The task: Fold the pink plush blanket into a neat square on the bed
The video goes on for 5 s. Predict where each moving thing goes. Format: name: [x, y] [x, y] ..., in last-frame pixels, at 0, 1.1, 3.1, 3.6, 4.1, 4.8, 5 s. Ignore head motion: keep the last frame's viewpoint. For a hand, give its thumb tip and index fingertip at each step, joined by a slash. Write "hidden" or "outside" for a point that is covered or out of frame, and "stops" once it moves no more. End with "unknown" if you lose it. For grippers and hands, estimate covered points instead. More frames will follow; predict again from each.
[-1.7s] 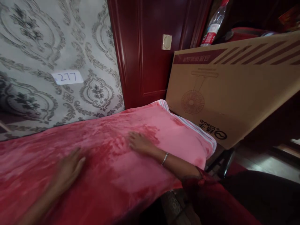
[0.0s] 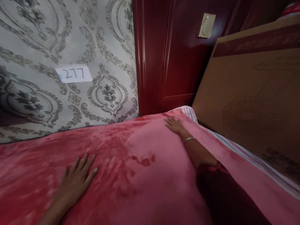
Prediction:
left hand: [94, 170]/[93, 157] [97, 169]/[95, 158] [69, 166]/[74, 156] [16, 172]/[22, 162] outside outside outside
right hand: [165, 124]/[164, 120] [131, 142]/[134, 133] unknown

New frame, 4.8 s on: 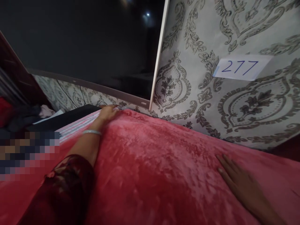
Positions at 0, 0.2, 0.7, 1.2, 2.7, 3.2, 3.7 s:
left hand: [118, 111]/[118, 108] [124, 115]/[123, 112] [121, 116]/[123, 114] [130, 159]/[132, 145] [70, 189]/[82, 165] [61, 176]/[62, 156] outside

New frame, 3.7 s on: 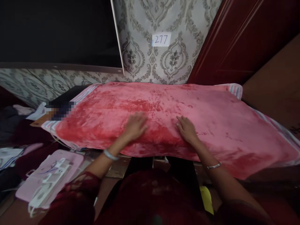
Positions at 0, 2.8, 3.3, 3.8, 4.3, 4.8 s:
left hand: [144, 124]/[144, 116] [145, 117]/[145, 113] unknown
right hand: [176, 123]/[175, 116] [217, 117]/[218, 111] [240, 114]/[240, 110] [242, 109]/[244, 106] [222, 102]/[221, 99] [239, 102]/[238, 100]

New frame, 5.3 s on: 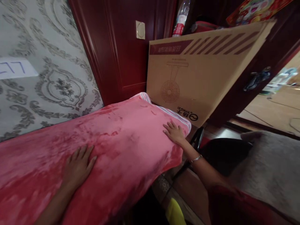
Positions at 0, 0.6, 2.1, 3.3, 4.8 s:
pink plush blanket: [89, 156] [89, 156] [89, 156] [89, 156] [83, 181]
right hand: [163, 129]/[162, 124] [179, 125]/[177, 125] [120, 187]/[114, 174] [85, 187]/[89, 182] [91, 180]/[97, 180]

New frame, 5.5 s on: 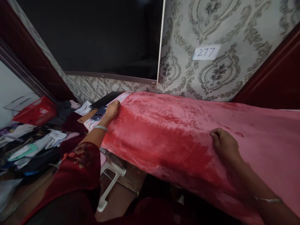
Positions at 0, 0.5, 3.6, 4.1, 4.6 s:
left hand: [118, 106]/[120, 105] [116, 101]/[116, 100] [117, 132]/[119, 132] unknown
right hand: [211, 134]/[210, 135] [221, 136]/[215, 138] [225, 150]/[222, 150] stops

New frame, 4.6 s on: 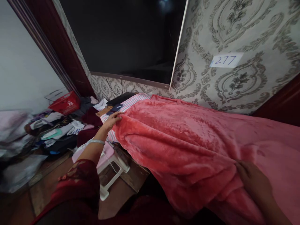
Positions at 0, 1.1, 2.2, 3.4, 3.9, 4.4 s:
pink plush blanket: [204, 150] [208, 152] [222, 155] [200, 143] [197, 137] [190, 133]
left hand: [123, 118]/[124, 115] [123, 113]/[119, 115] [108, 65]/[108, 62] [145, 91]/[144, 91] [152, 96]/[148, 97] [138, 112]/[136, 111]
right hand: [237, 164]/[233, 164] [236, 162]/[233, 163] outside [246, 114]/[244, 117] [226, 112]/[225, 116] [213, 141]/[206, 138]

